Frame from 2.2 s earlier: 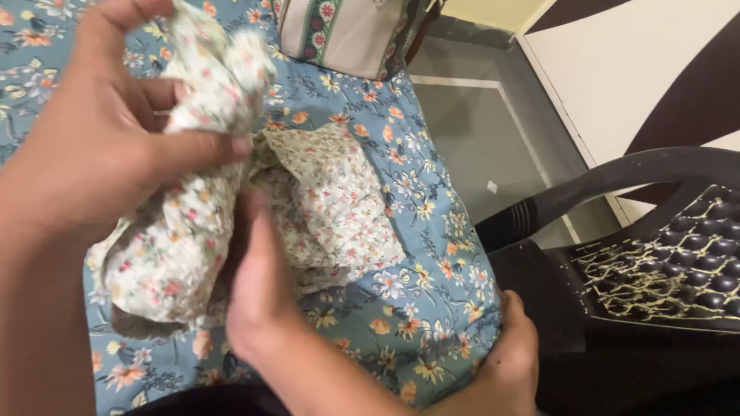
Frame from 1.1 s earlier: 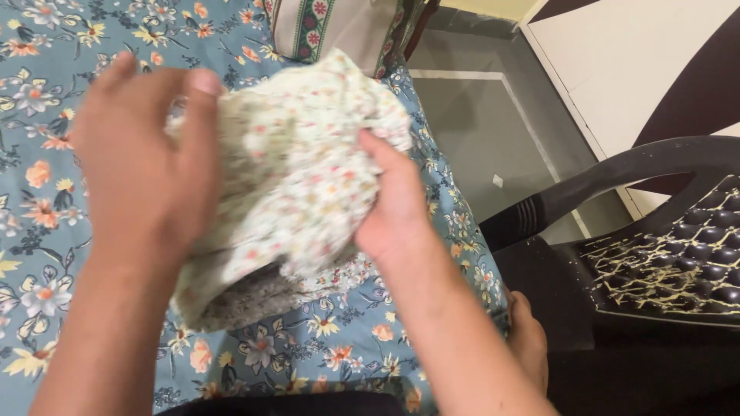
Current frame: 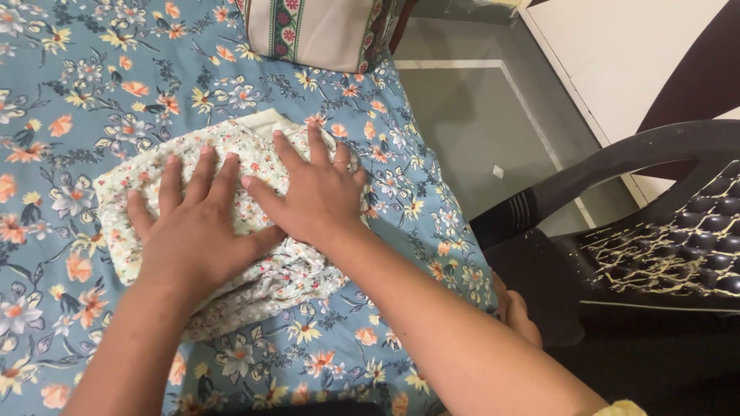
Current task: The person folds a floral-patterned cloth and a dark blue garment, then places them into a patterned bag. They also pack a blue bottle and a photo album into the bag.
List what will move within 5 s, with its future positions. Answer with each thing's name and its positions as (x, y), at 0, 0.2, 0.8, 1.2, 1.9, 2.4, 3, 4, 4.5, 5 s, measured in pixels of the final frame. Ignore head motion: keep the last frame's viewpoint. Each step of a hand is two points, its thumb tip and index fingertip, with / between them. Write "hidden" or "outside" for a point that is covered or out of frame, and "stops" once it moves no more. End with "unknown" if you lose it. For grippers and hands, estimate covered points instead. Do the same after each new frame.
white floral-patterned cloth: (237, 222) (231, 210) (236, 211) (279, 230) (286, 205) (300, 209) (296, 217) (318, 213) (325, 217) (330, 220)
left hand: (280, 237)/(231, 155) (275, 228)/(220, 151) (158, 234)/(114, 233) (217, 290)/(131, 226) (201, 293)/(171, 258) (198, 293)/(190, 254) (208, 285)/(208, 257) (213, 186)/(181, 154) (230, 162)/(214, 158) (237, 166)/(225, 173)
right hand: (252, 188)/(280, 137) (266, 168)/(310, 117) (313, 200)/(315, 187) (376, 234)/(388, 211) (360, 228)/(400, 164) (386, 233)/(413, 179) (364, 283)/(357, 257) (256, 301)/(239, 286) (274, 301)/(257, 290) (275, 254)/(273, 252)

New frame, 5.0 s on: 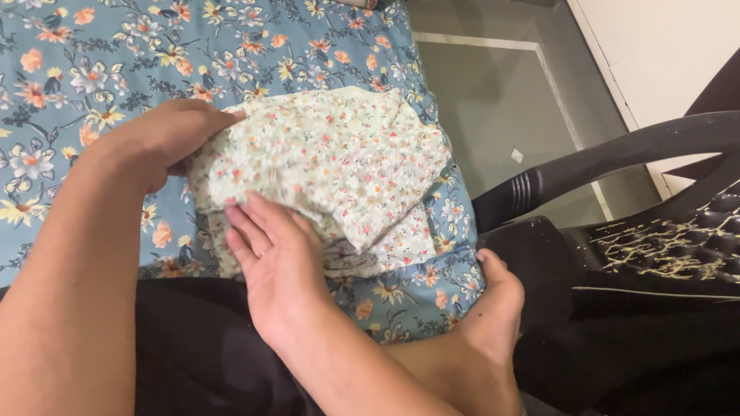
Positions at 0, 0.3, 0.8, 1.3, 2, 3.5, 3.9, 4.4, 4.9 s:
left hand: (234, 119)/(225, 128) (243, 136)/(226, 125) (246, 131)/(225, 146) (234, 119)/(219, 133) (238, 143)/(217, 162) (222, 122)/(215, 141) (212, 106)/(211, 132) (242, 142)/(207, 122) (243, 130)/(197, 129)
right hand: (258, 204)/(259, 204) (239, 195)/(238, 195) (176, 244)/(187, 240) (212, 207)/(202, 188) (231, 209)/(217, 170) (249, 206)/(260, 179) (227, 259)/(242, 195) (200, 259)/(206, 219) (309, 159)/(327, 112)

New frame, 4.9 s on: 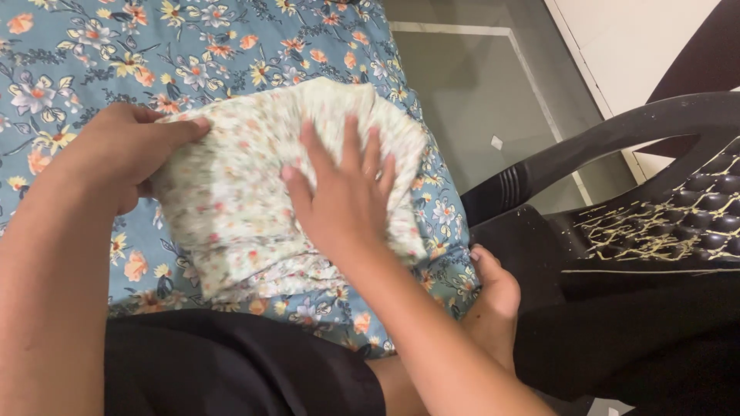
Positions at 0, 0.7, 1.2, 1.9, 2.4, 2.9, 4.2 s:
white floral-patterned cloth: (287, 191) (263, 190) (263, 195) (246, 128) (331, 128) (345, 119) (348, 139)
left hand: (207, 125)/(155, 124) (195, 185)/(165, 212) (187, 192)/(194, 183) (237, 206)/(205, 148) (324, 177)/(292, 98) (358, 35)/(344, 31) (313, 2)/(309, 1)
right hand: (282, 159)/(302, 104) (322, 161)/(411, 134) (353, 174)/(344, 168) (226, 195)/(279, 144) (353, 124)/(334, 133) (390, 92)/(364, 105) (361, 118)/(344, 135)

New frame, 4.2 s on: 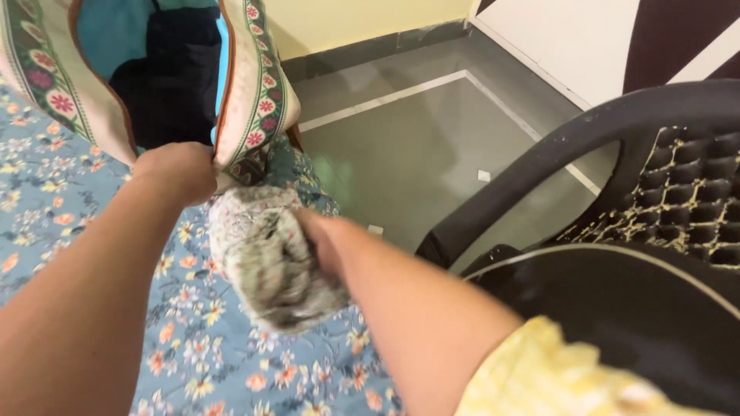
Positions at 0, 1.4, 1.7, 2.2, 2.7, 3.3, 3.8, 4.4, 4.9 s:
white floral-patterned cloth: (275, 257) (280, 127) (286, 91) (265, 200) (262, 227) (248, 224) (256, 197) (275, 210) (296, 187)
cream patterned bag with blue lining: (156, 87) (69, 312) (127, 275) (220, 253) stops
left hand: (207, 175)/(208, 171) (303, 252)/(273, 246) (359, 303)/(348, 256) (357, 288)/(363, 306) (160, 204)/(246, 203) (196, 228)/(243, 210) (237, 246)/(230, 229) (283, 246)/(186, 205) (282, 238)/(260, 180)
right hand: (277, 237)/(273, 254) (277, 68)/(263, 94) (288, 22)/(276, 51) (249, 156)/(270, 151) (224, 178)/(272, 172) (260, 192)/(253, 166) (301, 134)/(294, 115) (325, 151)/(322, 150) (200, 208)/(207, 157)

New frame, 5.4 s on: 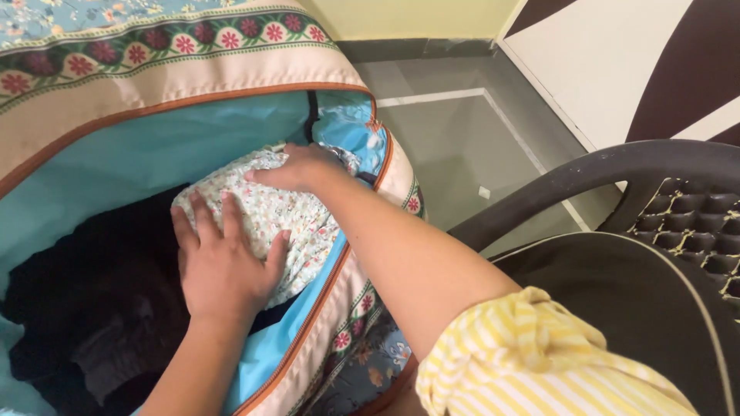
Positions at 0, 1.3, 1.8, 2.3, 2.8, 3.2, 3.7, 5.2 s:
white floral-patterned cloth: (266, 220) (266, 215) (264, 218) (274, 219) (273, 227) (285, 210) (277, 203) (141, 20)
cream patterned bag with blue lining: (191, 214) (191, 214) (191, 214) (191, 214) (191, 214) (191, 214) (191, 214) (156, 79)
left hand: (285, 239)/(226, 196) (280, 239)/(219, 201) (277, 246)/(222, 204) (252, 233)/(208, 202) (198, 231)/(202, 217) (226, 236)/(210, 212) (222, 248)/(211, 236) (129, 88)/outside
right hand: (252, 181)/(296, 151) (293, 170)/(324, 176) (285, 232)/(304, 156) (300, 179)/(319, 171) (221, 248)/(233, 179) (252, 278)/(224, 227) (257, 295)/(259, 259) (245, 76)/(228, 53)

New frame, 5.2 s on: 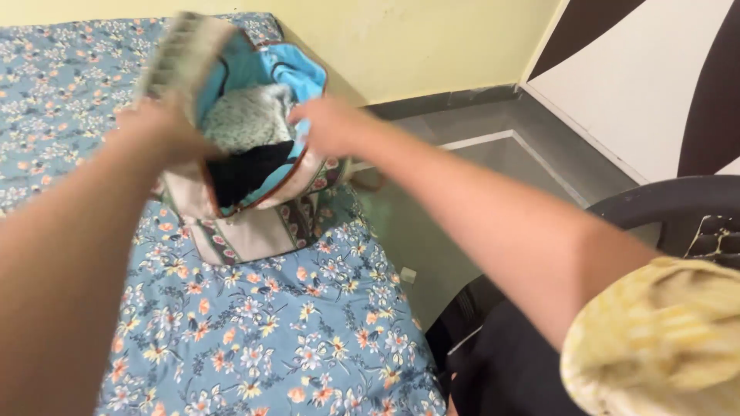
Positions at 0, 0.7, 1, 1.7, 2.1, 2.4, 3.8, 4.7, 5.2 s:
cream patterned bag with blue lining: (243, 150) (249, 179) stops
dark blue garment: hidden hidden outside outside outside outside (155, 348) (217, 346) (252, 360)
left hand: (222, 158)/(171, 97) (157, 240)/(136, 191) (20, 353)/outside outside outside outside (301, 363)/(290, 334) (172, 368)/(199, 317) (298, 350)/(259, 306)
right hand: (305, 139)/(291, 123) (139, 246)/(97, 211) (66, 382)/(27, 347) outside outside outside (341, 281)/(343, 284) (374, 259)/(417, 225) (248, 344)/(273, 284)

